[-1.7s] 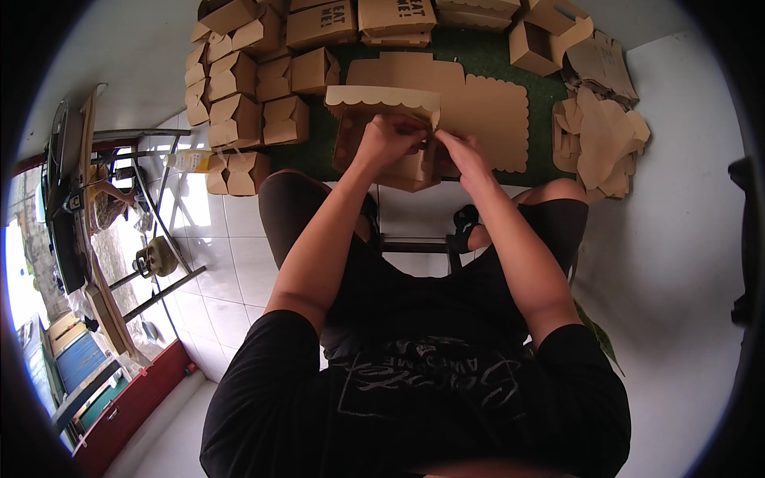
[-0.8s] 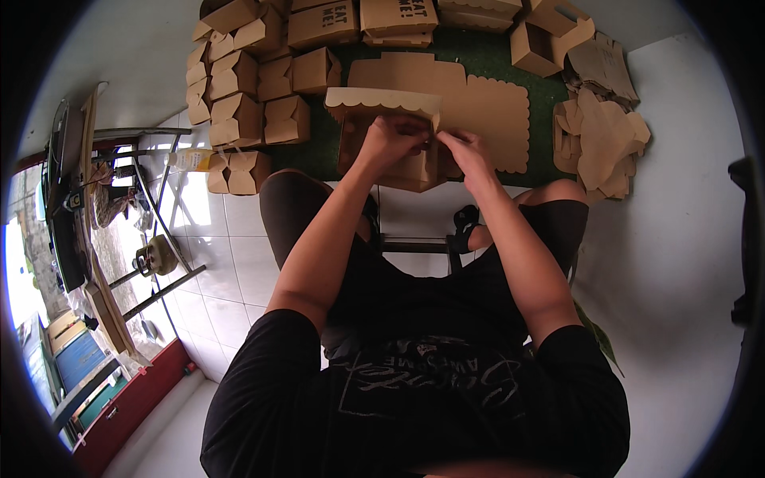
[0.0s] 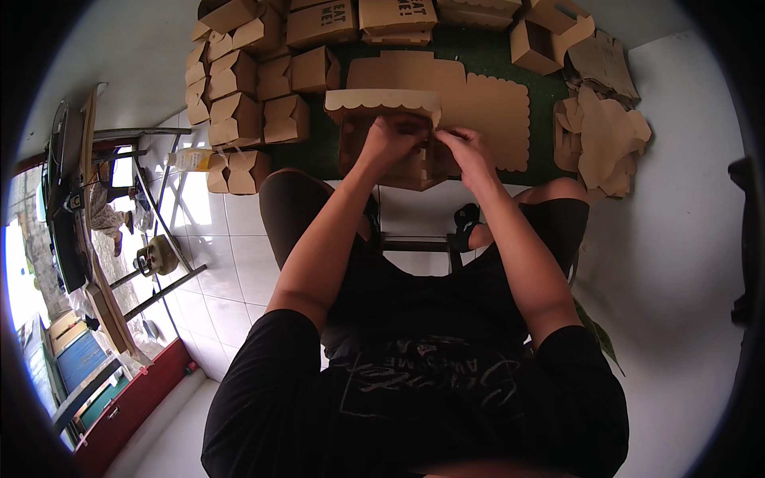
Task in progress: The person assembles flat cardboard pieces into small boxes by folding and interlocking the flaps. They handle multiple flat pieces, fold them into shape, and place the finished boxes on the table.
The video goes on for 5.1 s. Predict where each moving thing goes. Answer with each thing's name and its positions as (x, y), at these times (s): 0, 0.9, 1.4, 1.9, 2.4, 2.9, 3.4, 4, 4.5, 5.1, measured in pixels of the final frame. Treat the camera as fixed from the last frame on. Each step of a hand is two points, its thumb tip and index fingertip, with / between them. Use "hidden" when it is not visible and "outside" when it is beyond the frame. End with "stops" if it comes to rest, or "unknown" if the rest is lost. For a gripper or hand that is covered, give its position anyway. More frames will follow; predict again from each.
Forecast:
brown cardboard box with scalloped lid: (385, 133) (390, 132) (382, 120) (385, 112) (380, 110) (380, 110) (380, 108) (382, 109) (382, 112) (387, 119)
left hand: (426, 133)/(424, 126) (427, 133)/(419, 123) (433, 130)/(422, 124) (426, 133)/(422, 126) (425, 134)/(417, 130) (423, 131)/(419, 125) (424, 126)/(414, 115) (413, 157)/(403, 141) (421, 167)/(412, 150) (393, 166)/(402, 163)
right hand: (436, 132)/(433, 131) (439, 129)/(436, 128) (436, 135)/(434, 127) (433, 128)/(437, 118) (434, 129)/(435, 123) (432, 126)/(433, 120) (437, 124)/(438, 124) (410, 155)/(409, 160) (419, 131)/(428, 140) (430, 131)/(436, 134)

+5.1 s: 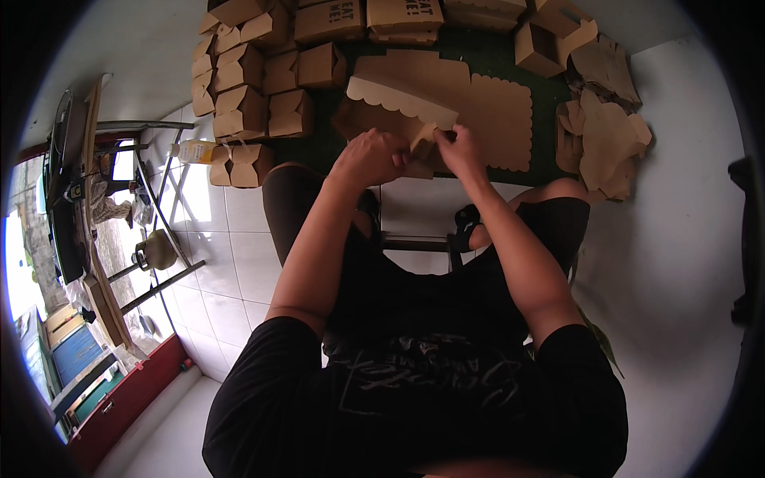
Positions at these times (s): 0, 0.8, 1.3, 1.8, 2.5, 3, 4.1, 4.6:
brown cardboard box with scalloped lid: (391, 116) (395, 100) (403, 95) (408, 94) (418, 91) (414, 90) (405, 98) (405, 98)
left hand: (396, 163)/(404, 160) (386, 148)/(394, 142) (374, 140)/(384, 133) (414, 139)/(411, 127) (400, 131)/(387, 127) (422, 126)/(421, 114) (427, 123)/(426, 111) (430, 121)/(424, 108)
right hand: (434, 129)/(439, 132) (436, 125)/(439, 130) (438, 123)/(438, 127) (445, 118)/(443, 124) (451, 118)/(449, 118) (446, 117)/(451, 120) (440, 122)/(449, 111) (437, 121)/(448, 113)

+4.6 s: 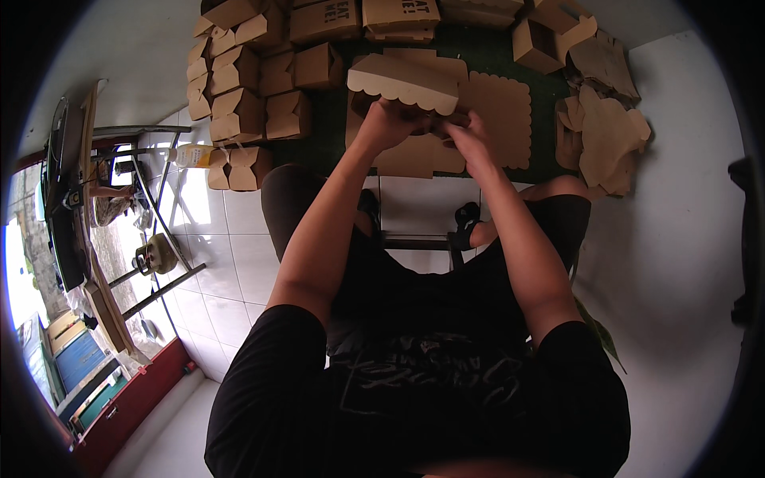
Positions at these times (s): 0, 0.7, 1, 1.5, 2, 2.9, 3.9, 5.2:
brown cardboard box with scalloped lid: (403, 97) (404, 98) (401, 99) (401, 99) (397, 98) (399, 101) (392, 106) (387, 110)
right hand: (436, 120)/(446, 111) (437, 120)/(448, 108) (438, 119)/(451, 110) (436, 121)/(453, 105) (439, 123)/(451, 106) (441, 120)/(449, 110) (441, 123)/(450, 108) (450, 128)/(448, 108)

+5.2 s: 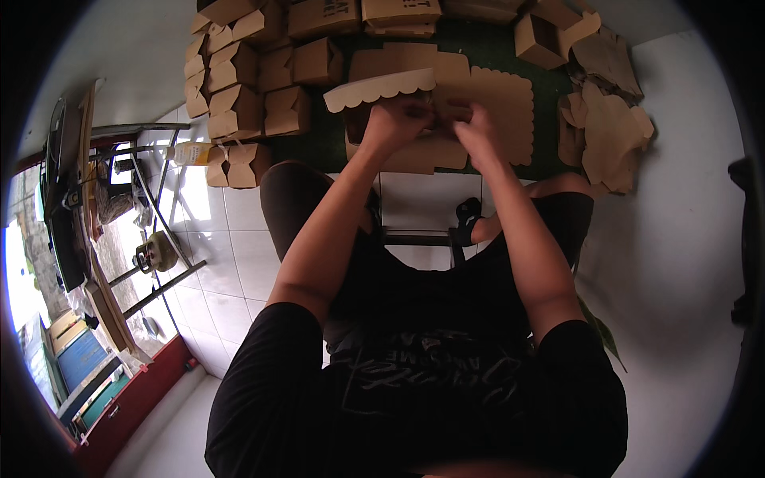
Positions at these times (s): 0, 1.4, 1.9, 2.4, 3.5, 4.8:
brown cardboard box with scalloped lid: (387, 105) (398, 83) (397, 81) (393, 85) (393, 86) (398, 81)
left hand: (431, 117)/(428, 110) (409, 133)/(414, 123) (404, 134)/(412, 120) (406, 131)/(406, 118) (409, 115)/(410, 110) (409, 115)/(410, 104)
right hand: (451, 123)/(449, 104) (455, 116)/(447, 106) (446, 120)/(437, 111) (447, 121)/(432, 104) (430, 124)/(418, 110) (431, 122)/(420, 111)

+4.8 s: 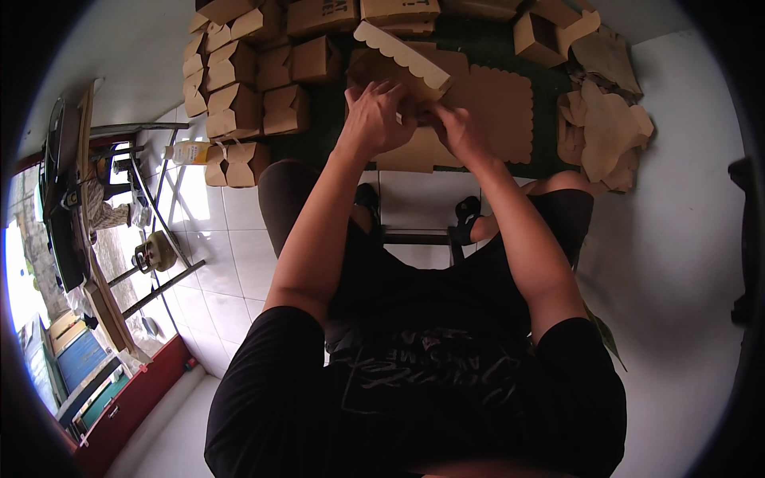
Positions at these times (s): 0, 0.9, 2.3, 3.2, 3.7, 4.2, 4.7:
brown cardboard box with scalloped lid: (397, 79) (399, 79) (398, 79) (410, 75) (407, 73) (405, 77) (417, 95)
left hand: (408, 113)/(409, 101) (414, 116)/(413, 112) (418, 117)/(415, 115) (429, 122)/(429, 116) (423, 121)/(428, 118) (430, 120)/(432, 117) (376, 76)/(365, 77)
right hand: (430, 120)/(419, 108) (440, 113)/(426, 98) (446, 118)/(437, 97) (438, 97)/(457, 97) (435, 99)/(453, 95) (438, 97)/(453, 92) (463, 89)/(470, 78)

